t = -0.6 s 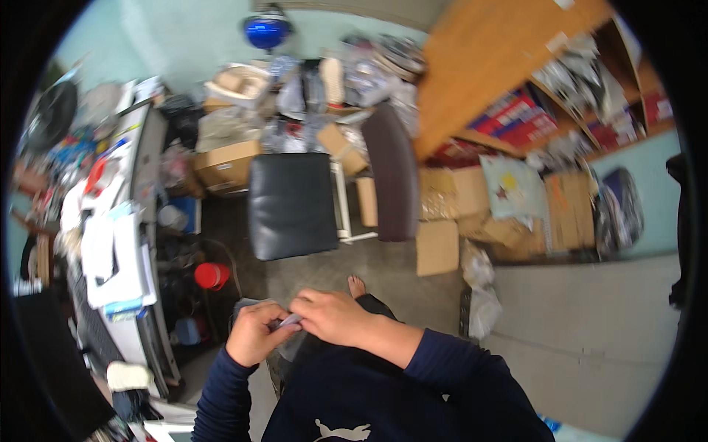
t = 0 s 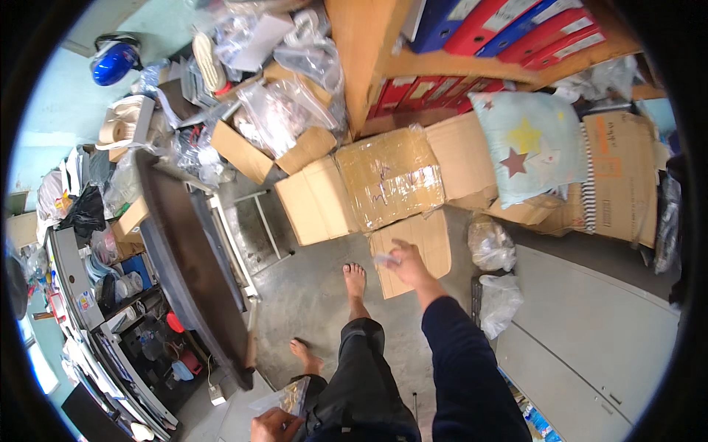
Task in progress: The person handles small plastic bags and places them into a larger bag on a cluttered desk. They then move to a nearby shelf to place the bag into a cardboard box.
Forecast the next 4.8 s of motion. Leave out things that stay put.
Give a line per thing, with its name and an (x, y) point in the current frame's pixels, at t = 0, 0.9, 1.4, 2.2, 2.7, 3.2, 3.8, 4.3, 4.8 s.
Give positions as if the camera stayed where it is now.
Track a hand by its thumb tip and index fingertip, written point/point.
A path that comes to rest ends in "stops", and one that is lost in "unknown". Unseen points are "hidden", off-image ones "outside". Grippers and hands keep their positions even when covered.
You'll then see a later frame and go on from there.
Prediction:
clear plastic bag with gold parts: (283, 401) (324, 383) (326, 391) (366, 263) (378, 218) hidden hidden hidden hidden
small clear plastic packet: (386, 261) (400, 171) (385, 180) hidden hidden hidden hidden hidden hidden
tape-covered cardboard box lid: (389, 178) (401, 143) (398, 153) (400, 140) (401, 148) (390, 178) (390, 178) hidden hidden
left hand: (300, 419)/(290, 423) (347, 410)/(338, 411) (356, 411)/(345, 411) (370, 276)/(375, 269) (384, 219)/(385, 209) (336, 379)/(331, 375) (289, 416)/(285, 409) outside/(236, 440) (167, 426)/(168, 422)
right hand: (388, 261)/(390, 254) (393, 166)/(396, 167) (373, 164)/(377, 163) (401, 176)/(402, 157) (400, 182)/(401, 167) (410, 225)/(414, 211) (308, 348)/(307, 338) (143, 364)/(143, 357) (88, 331)/(84, 315)

